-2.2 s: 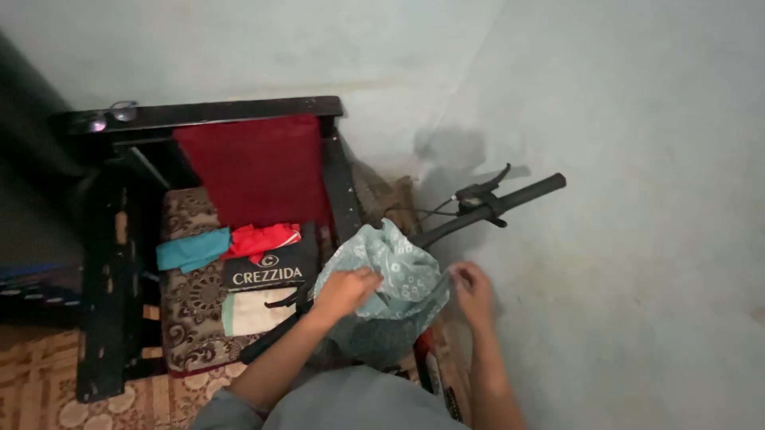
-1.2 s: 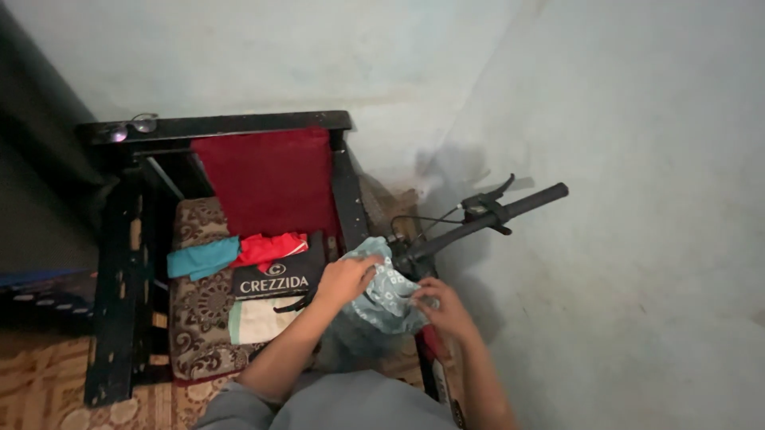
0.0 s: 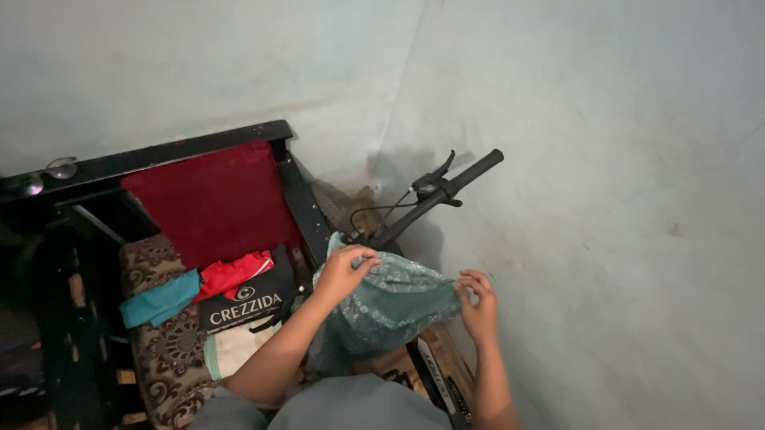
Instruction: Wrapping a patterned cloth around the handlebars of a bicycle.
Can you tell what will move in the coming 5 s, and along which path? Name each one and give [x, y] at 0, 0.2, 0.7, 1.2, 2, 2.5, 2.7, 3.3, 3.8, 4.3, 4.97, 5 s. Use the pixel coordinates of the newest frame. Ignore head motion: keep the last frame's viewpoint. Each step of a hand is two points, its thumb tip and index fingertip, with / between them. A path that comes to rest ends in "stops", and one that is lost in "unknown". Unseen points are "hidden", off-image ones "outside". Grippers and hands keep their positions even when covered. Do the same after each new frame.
teal patterned cloth: [382, 303] [382, 301] [378, 315] [372, 325] [359, 322] [367, 339] [378, 338] [407, 325] [412, 313] [404, 307] stops
left hand: [377, 260]/[375, 256] [385, 254]/[382, 249] [417, 269]/[417, 263] [413, 283]/[421, 278] [382, 300]/[376, 273] [400, 313]/[396, 295] [402, 323]/[395, 307] [382, 315]/[377, 297] [372, 305]/[361, 295] [349, 294]/[336, 287] [324, 283]/[325, 277] [323, 282]/[325, 276]
right hand: [458, 286]/[458, 283] [459, 288]/[458, 282] [431, 291]/[432, 289] [424, 285]/[430, 275] [416, 268]/[421, 267] [417, 278]/[422, 277] [430, 278]/[433, 277] [481, 265]/[489, 266] [510, 251]/[518, 255] [504, 237]/[512, 239] [514, 238]/[522, 242] [515, 239]/[523, 243]

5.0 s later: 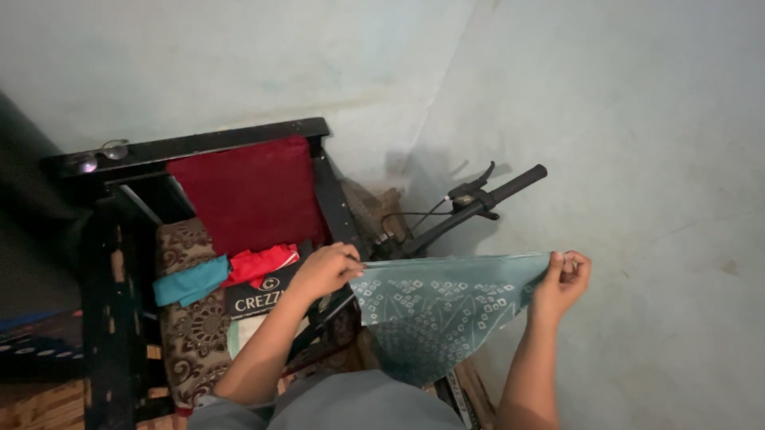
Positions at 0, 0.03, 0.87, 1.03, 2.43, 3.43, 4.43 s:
teal patterned cloth: [435, 308] [435, 309] [420, 308] [414, 307] [366, 335] outside outside
left hand: [361, 277]/[361, 272] [359, 276]/[361, 271] [344, 266]/[348, 256] [333, 262]/[343, 253] [268, 284]/[265, 282] outside outside
right hand: [556, 252]/[564, 257] [556, 252]/[565, 257] [548, 259]/[556, 262] [541, 262]/[549, 266] [498, 305]/[503, 311] [396, 319]/[401, 316] [239, 354]/[250, 349]

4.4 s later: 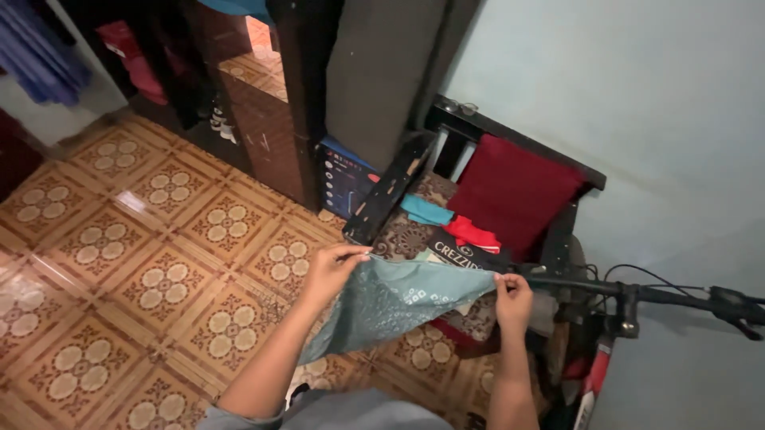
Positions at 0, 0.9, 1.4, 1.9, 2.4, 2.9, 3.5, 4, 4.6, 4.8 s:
teal patterned cloth: [392, 301] [365, 304] [368, 310] [382, 304] [388, 296] [396, 304] [409, 307] [423, 298] [436, 292] [442, 293]
left hand: [364, 257]/[367, 249] [377, 262]/[378, 244] [384, 259]/[387, 243] [391, 256]/[395, 234] [389, 261]/[387, 243] [389, 268]/[389, 259] [402, 292]/[400, 284] [390, 276]/[394, 268] [375, 274]/[387, 261] [371, 273]/[380, 261]
right hand: [497, 273]/[501, 277] [382, 267]/[386, 259] [403, 258]/[400, 253] [404, 255]/[403, 246] [400, 252]/[402, 248] [413, 247]/[414, 243] [437, 253]/[437, 251] [465, 269]/[464, 266] [521, 275]/[524, 273] [542, 277]/[544, 275]

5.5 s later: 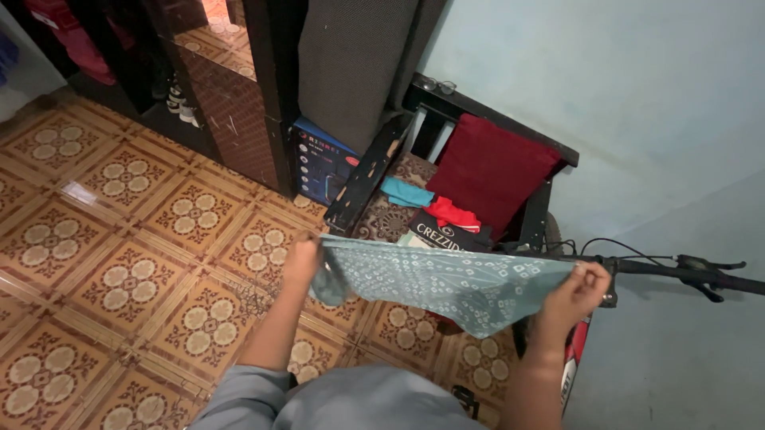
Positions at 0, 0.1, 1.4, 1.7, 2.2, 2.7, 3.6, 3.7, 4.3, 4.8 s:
teal patterned cloth: [440, 279] [440, 280] [410, 290] [388, 301] [375, 303] [371, 298] [409, 276] [412, 277] [411, 277] [414, 283]
left hand: [320, 247]/[320, 241] [319, 244]/[318, 239] [366, 233]/[371, 227] [389, 245]/[397, 239] [391, 250]/[401, 240] [378, 250]/[388, 237] [336, 255]/[336, 250] [337, 253]/[335, 247] [352, 254]/[344, 247] [358, 265]/[348, 257]
right hand: [580, 266]/[583, 265] [586, 268]/[590, 268] [513, 246]/[515, 247] [443, 255]/[444, 255] [391, 268]/[398, 252] [395, 251]/[398, 247] [479, 241]/[481, 236] [489, 244]/[490, 241] [495, 258]/[496, 252] [501, 264]/[500, 257]

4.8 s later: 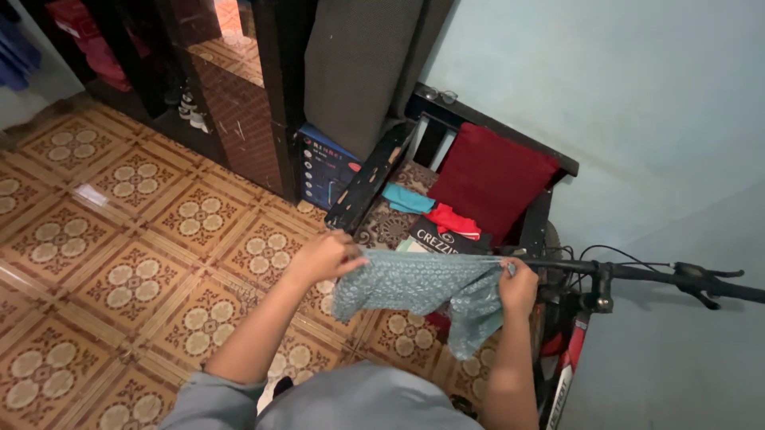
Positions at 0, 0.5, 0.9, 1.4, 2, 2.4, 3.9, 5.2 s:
teal patterned cloth: [421, 284] [405, 272] [394, 269] [371, 286] [393, 292] [404, 297] [395, 298] [408, 289]
left hand: [367, 264]/[356, 257] [336, 216]/[318, 228] [315, 202]/[301, 208] [333, 195]/[331, 186] [377, 213]/[376, 207] [401, 230]/[400, 220] [389, 262]/[388, 259] [376, 262]/[366, 243]
right hand: [506, 266]/[505, 260] [475, 263]/[476, 257] [455, 278]/[449, 262] [438, 272]/[449, 247] [440, 257]/[437, 246] [436, 256]/[437, 254] [430, 262]/[429, 258] [451, 259]/[451, 256]

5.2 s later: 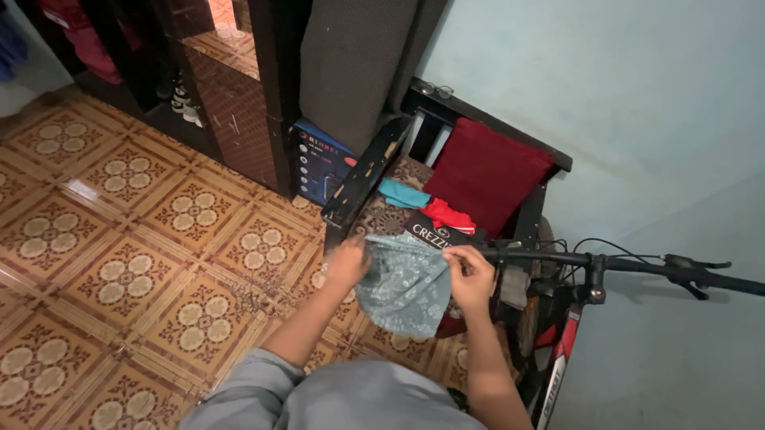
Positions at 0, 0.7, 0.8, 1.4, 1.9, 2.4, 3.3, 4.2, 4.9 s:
teal patterned cloth: [404, 284] [416, 302] [421, 298] [417, 288] [421, 289] [429, 284] [432, 289] [416, 277] [408, 273]
left hand: [372, 257]/[362, 238] [387, 282]/[382, 271] [389, 301]/[382, 281] [324, 266]/[334, 259] [326, 265]/[323, 264] [325, 264]/[330, 259] [356, 252]/[348, 234] [337, 233]/[335, 226] [338, 228]/[341, 217]
right hand: [447, 254]/[447, 251] [478, 257]/[478, 253] [483, 256]/[484, 253] [514, 254]/[517, 252] [521, 256]/[523, 253] [533, 253]/[536, 252] [554, 284]/[554, 285] [535, 283]/[537, 282] [529, 279]/[529, 278]

